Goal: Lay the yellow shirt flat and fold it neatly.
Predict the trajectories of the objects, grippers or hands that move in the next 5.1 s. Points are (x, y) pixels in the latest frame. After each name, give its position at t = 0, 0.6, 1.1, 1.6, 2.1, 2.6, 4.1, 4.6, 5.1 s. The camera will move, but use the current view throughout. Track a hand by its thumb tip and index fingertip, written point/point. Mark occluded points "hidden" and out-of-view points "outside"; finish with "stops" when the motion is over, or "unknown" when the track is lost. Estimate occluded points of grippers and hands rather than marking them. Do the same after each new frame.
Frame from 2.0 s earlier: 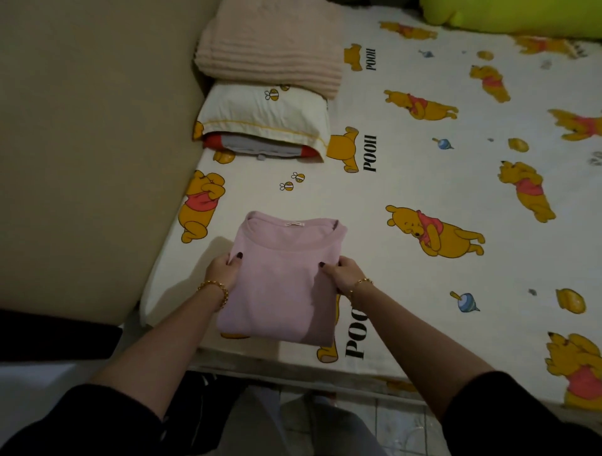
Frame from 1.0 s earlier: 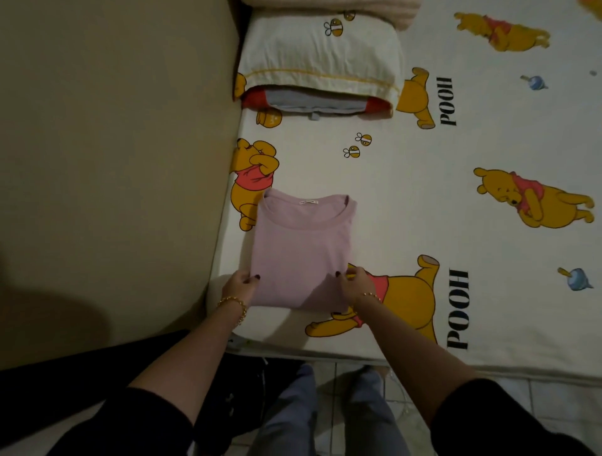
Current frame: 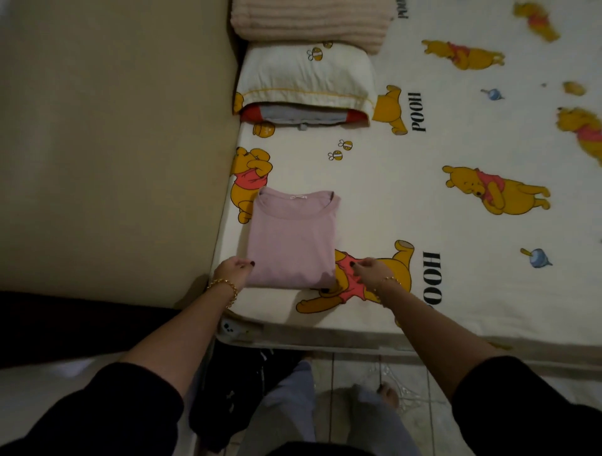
left hand: (252, 263)/(250, 265) (594, 275)/(586, 276) outside outside outside outside unknown
right hand: (352, 263)/(353, 270) outside outside outside outside outside unknown

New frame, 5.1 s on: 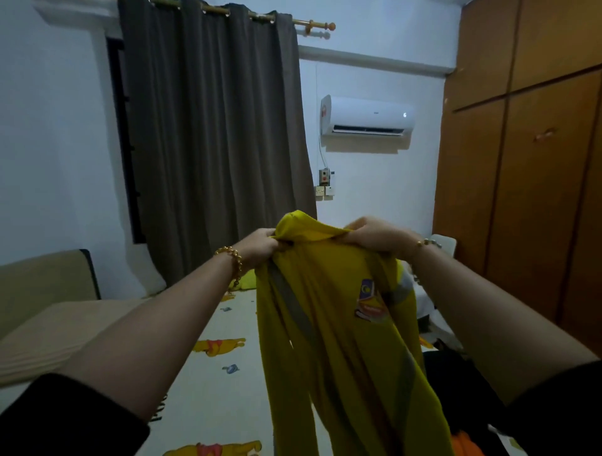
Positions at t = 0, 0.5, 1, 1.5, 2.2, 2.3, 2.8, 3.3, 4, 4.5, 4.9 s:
yellow long-sleeved shirt: (343, 343) (178, 316) (92, 301) (159, 308) (162, 301) (163, 296) (201, 293) (203, 286) (201, 291) (196, 290) (212, 290)
left hand: (287, 247)/(294, 246) (151, 202)/(170, 185) (97, 203)/(112, 203) (106, 219)/(117, 217) (175, 213)/(183, 214) (172, 207)/(182, 205) (161, 224)/(153, 214) (169, 219)/(163, 224) (190, 229)/(193, 234) (180, 217)/(184, 220) (174, 247)/(163, 252)
right hand: (333, 235)/(334, 243) (242, 285)/(250, 300) (137, 249)/(140, 260) (196, 216)/(200, 216) (188, 266)/(183, 251) (189, 271)/(187, 265) (227, 227)/(228, 216) (241, 215)/(248, 225) (203, 223)/(204, 219) (215, 252)/(213, 257) (210, 230)/(207, 236)

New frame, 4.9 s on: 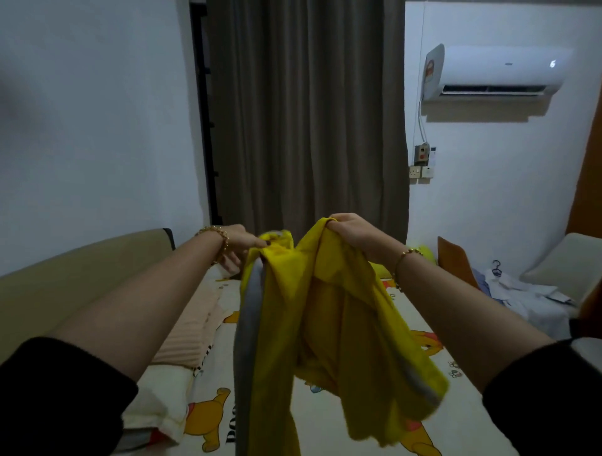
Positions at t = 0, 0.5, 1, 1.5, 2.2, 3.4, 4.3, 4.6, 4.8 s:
yellow long-sleeved shirt: (325, 315) (351, 340) (289, 329) (263, 338) (322, 332) (340, 333) (291, 334) (286, 367) (290, 411)
left hand: (270, 244)/(254, 249) (309, 253)/(314, 256) (310, 189)/(309, 203) (290, 190)/(291, 204) (246, 211)/(261, 205) (240, 232)/(248, 244) (187, 234)/(194, 235) (226, 271)/(217, 289) (227, 362)/(228, 307)
right hand: (325, 221)/(317, 230) (330, 208)/(326, 219) (324, 246)/(335, 247) (287, 261)/(288, 255) (344, 272)/(351, 263) (402, 216)/(391, 217) (381, 250)/(375, 255) (367, 282)/(359, 287) (349, 339)/(363, 309)

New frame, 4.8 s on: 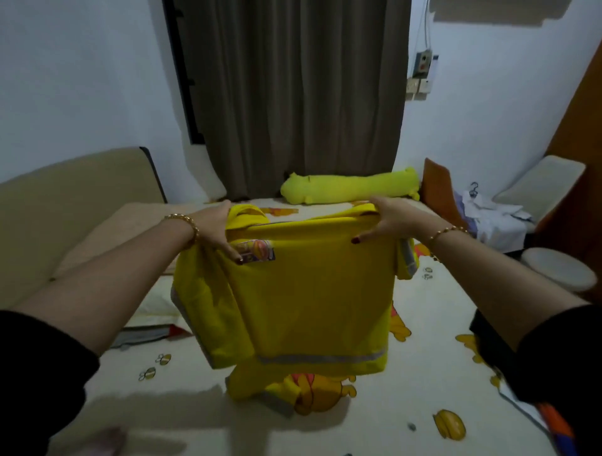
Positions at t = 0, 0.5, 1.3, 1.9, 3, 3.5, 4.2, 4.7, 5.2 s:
yellow long-sleeved shirt: (301, 296) (311, 300) (297, 167) (307, 298) (315, 356) (306, 362) (303, 368) (312, 383) (322, 397)
left hand: (242, 260)/(235, 213) (259, 271)/(247, 267) (240, 174)/(246, 166) (261, 355)/(273, 334) outside/(241, 448) outside outside outside outside
right hand: (355, 238)/(366, 213) (360, 255)/(372, 258) (347, 172)/(345, 166) (367, 328)/(365, 321) (418, 416)/(411, 405) outside outside outside outside

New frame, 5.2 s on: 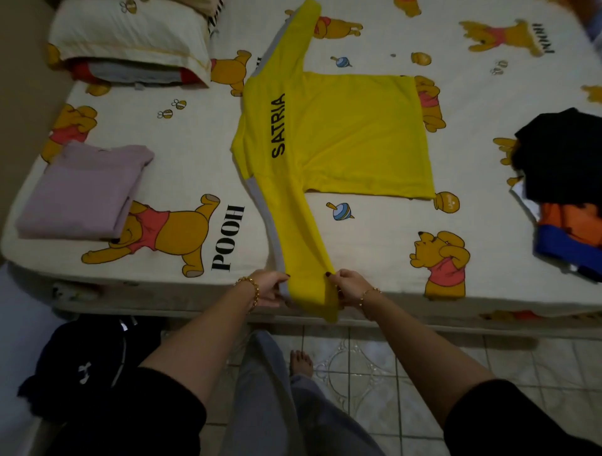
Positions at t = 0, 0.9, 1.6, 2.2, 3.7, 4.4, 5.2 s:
yellow long-sleeved shirt: (333, 136) (316, 112) (322, 119) (304, 132) (313, 135) (321, 113) (297, 107)
left hand: (289, 277)/(285, 282) (226, 154)/(230, 158) (233, 133)/(228, 135) (221, 129)/(218, 131) (302, 193)/(300, 192) (278, 47)/(274, 37) (272, 41)/(263, 40)
right hand: (327, 273)/(333, 283) (298, 161)/(289, 157) (261, 98)/(252, 95) (253, 94)/(246, 87) (395, 197)/(388, 190) (366, 72)/(360, 67) (309, 28)/(312, 36)

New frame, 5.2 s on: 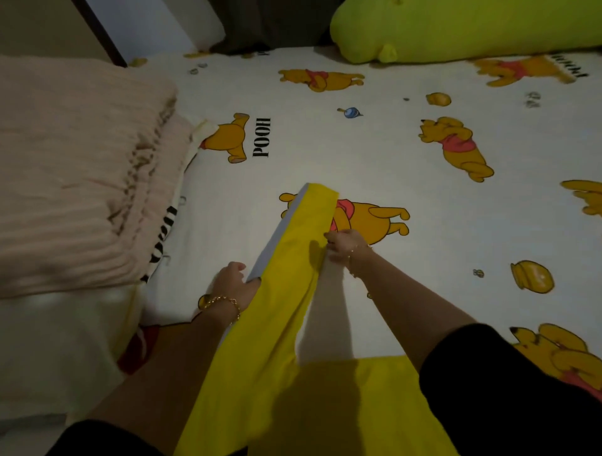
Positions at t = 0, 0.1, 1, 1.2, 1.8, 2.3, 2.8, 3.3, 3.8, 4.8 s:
yellow long-sleeved shirt: (315, 404) (307, 397) (297, 390) (313, 435) outside outside outside outside outside outside
left hand: (260, 277)/(244, 267) (270, 271)/(257, 267) (255, 262)/(251, 262) (225, 310)/(223, 304) outside outside outside outside outside outside
right hand: (322, 235)/(327, 238) (314, 221)/(319, 232) (335, 223)/(327, 220) (331, 249)/(328, 248) (185, 441)/(153, 412) outside outside outside outside outside

